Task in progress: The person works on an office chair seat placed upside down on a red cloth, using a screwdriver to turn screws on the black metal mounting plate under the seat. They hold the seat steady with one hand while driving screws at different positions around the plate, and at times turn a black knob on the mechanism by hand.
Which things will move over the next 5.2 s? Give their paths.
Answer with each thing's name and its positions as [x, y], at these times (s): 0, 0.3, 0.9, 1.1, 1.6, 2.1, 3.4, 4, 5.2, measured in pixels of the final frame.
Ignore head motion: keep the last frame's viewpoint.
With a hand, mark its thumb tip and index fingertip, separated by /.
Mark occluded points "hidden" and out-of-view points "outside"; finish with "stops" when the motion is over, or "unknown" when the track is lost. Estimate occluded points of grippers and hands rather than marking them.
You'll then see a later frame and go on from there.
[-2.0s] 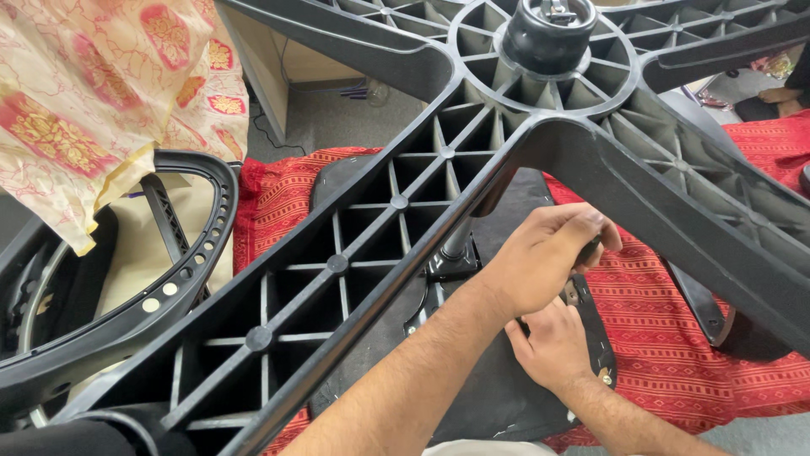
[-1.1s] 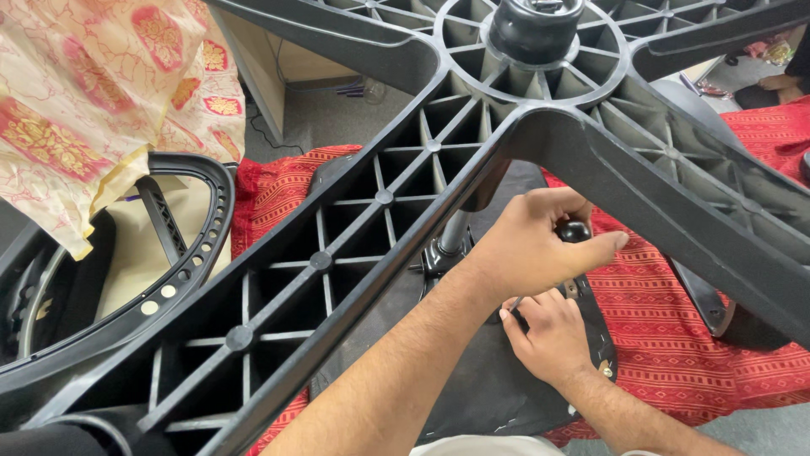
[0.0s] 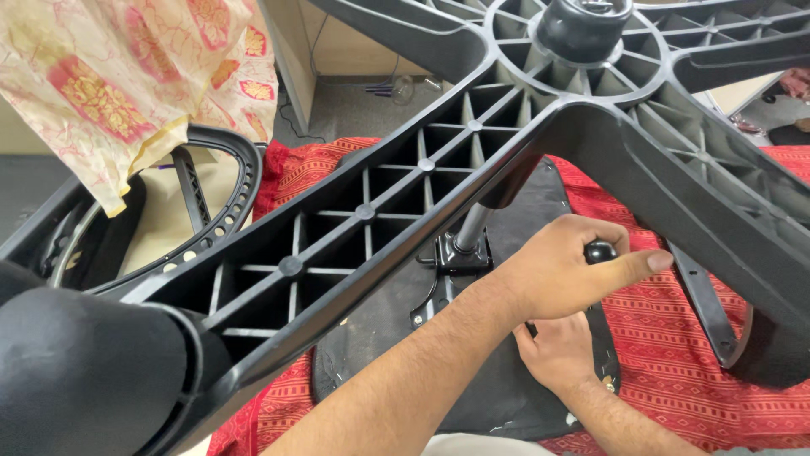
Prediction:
left hand: [667, 267]/[610, 287] [630, 228]/[611, 266] [654, 286]/[602, 275] [656, 268]/[615, 272] [637, 237]/[625, 273] [611, 229]/[598, 271] [641, 261]/[612, 251] [623, 228]/[644, 257] [617, 231]/[629, 264]

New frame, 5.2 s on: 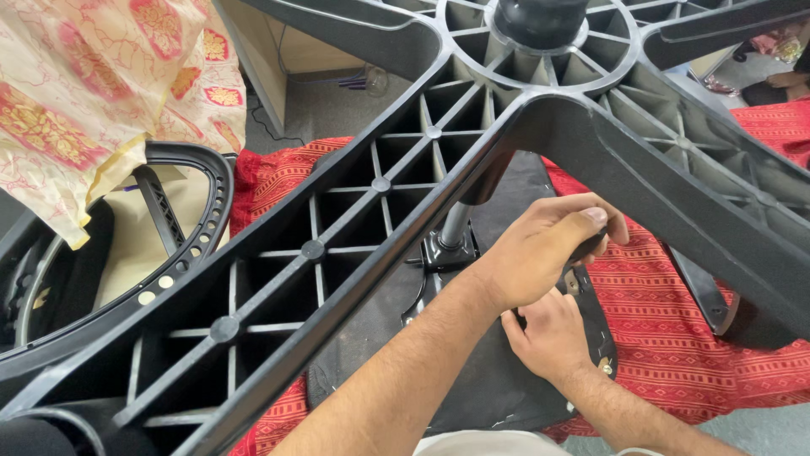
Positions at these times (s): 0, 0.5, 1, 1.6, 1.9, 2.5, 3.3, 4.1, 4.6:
black-handled screwdriver: [577, 255] [562, 232] [582, 260] [572, 232] [563, 230] [584, 242] [563, 250] [551, 238] [567, 254]
left hand: [605, 214]/[620, 246] [618, 228]/[574, 227] [626, 223]/[635, 233] [630, 238]/[605, 226] [638, 240]/[598, 252] [627, 250]/[614, 254] [588, 213]/[608, 232] [623, 248]/[597, 255] [616, 229]/[628, 253]

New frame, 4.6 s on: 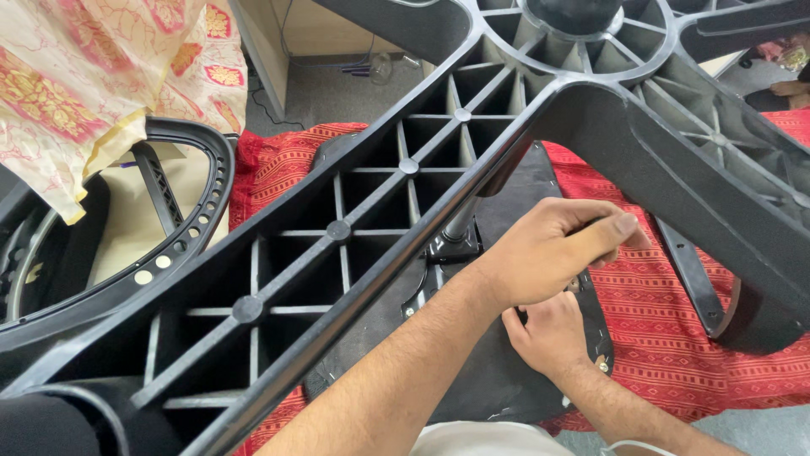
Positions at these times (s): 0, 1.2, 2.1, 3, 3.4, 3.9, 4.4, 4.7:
black-handled screwdriver: [580, 248] [562, 252] [581, 255] [559, 304] [548, 288] [635, 317] [616, 251] [622, 249]
small silver screw: hidden [514, 305] hidden hidden hidden hidden [530, 299] [530, 299]
left hand: [632, 223]/[641, 249] [606, 215]/[608, 227] [627, 248]/[613, 260] [624, 312]/[588, 303] [578, 296]/[574, 270] [690, 369]/[660, 314] [530, 287]/[515, 267] [439, 331]/[436, 323]
right hand: [507, 309]/[520, 311] [530, 305]/[534, 289] [519, 311]/[527, 290] [525, 317]/[537, 290] [529, 307]/[542, 277] [525, 304]/[528, 274] [558, 271]/[547, 269] [560, 268]/[551, 261]

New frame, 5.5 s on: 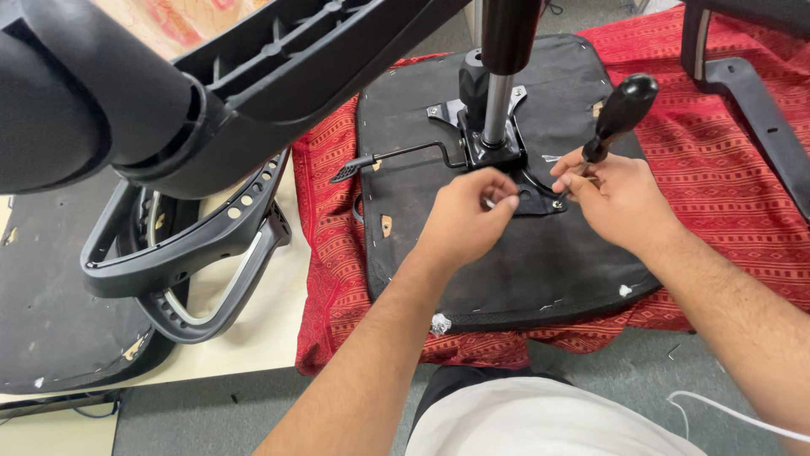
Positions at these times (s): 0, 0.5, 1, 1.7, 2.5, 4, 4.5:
black-handled screwdriver: [605, 134] [600, 117] [602, 108] [580, 109] [618, 107] [584, 104] [604, 108]
left hand: [513, 200]/[510, 195] [655, 106]/[678, 72] [661, 106]/[656, 83] [652, 64]/[627, 69] [685, 90]/[676, 92] [627, 91]/[624, 103] [663, 93]/[634, 113]
right hand: [569, 176]/[557, 171] [569, 177]/[565, 177] [564, 191]/[561, 182] [553, 198]/[556, 195] [550, 201]/[562, 205] [551, 221]/[567, 213] [554, 228]/[568, 221]

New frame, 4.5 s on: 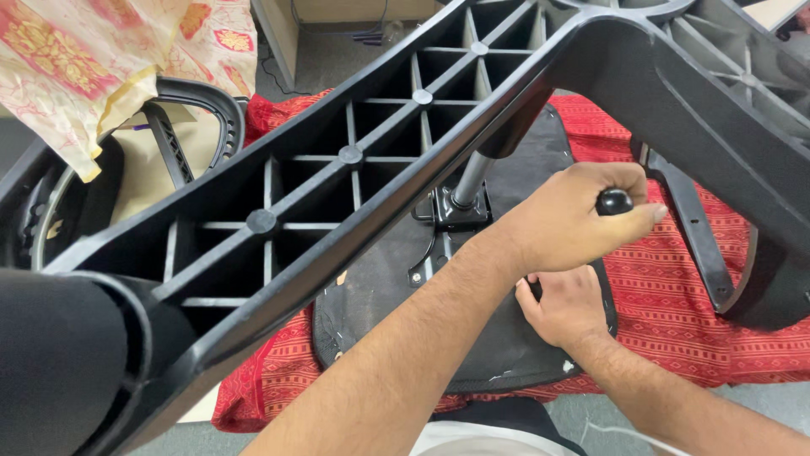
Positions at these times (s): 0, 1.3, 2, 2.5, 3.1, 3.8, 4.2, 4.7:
black-handled screwdriver: [602, 212] [569, 211] [576, 185] [581, 204] [585, 227] [572, 226] [577, 215] [565, 205]
left hand: [663, 217]/[627, 220] [643, 193]/[579, 191] [654, 171]/[633, 181] [636, 193]/[632, 182] [653, 248]/[604, 246] [601, 178]/[616, 202] [634, 216]/[581, 218] [637, 196]/[593, 226]

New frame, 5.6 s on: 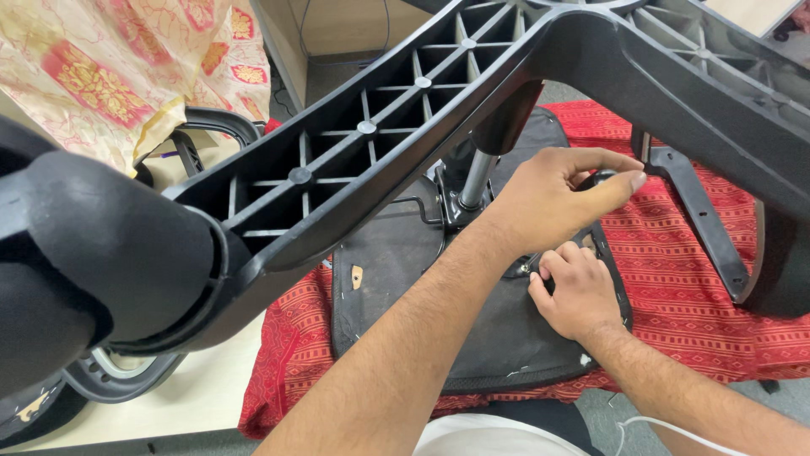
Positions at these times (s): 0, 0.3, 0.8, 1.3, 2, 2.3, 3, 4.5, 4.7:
black-handled screwdriver: [581, 195] [579, 199] [560, 178] [572, 210] [586, 195] [569, 183] [585, 179] [579, 182] [587, 188]
small silver screw: [524, 269] [525, 266] [524, 266] [524, 266] [521, 263] [525, 263] [545, 261] [564, 254] [573, 251]
left hand: [639, 184]/[636, 173] [630, 193]/[616, 200] [611, 142]/[593, 188] [631, 166]/[621, 181] [641, 191]/[609, 205] [618, 163]/[606, 194] [643, 162]/[625, 182] [637, 176]/[587, 166] [647, 186]/[601, 138]
right hand: [534, 279]/[549, 279] [534, 280]/[548, 278] [533, 279]/[549, 279] [532, 279]/[548, 279] [530, 279]/[544, 278] [530, 280]/[544, 278] [533, 280]/[548, 278] [568, 223]/[577, 175] [580, 215]/[571, 177]

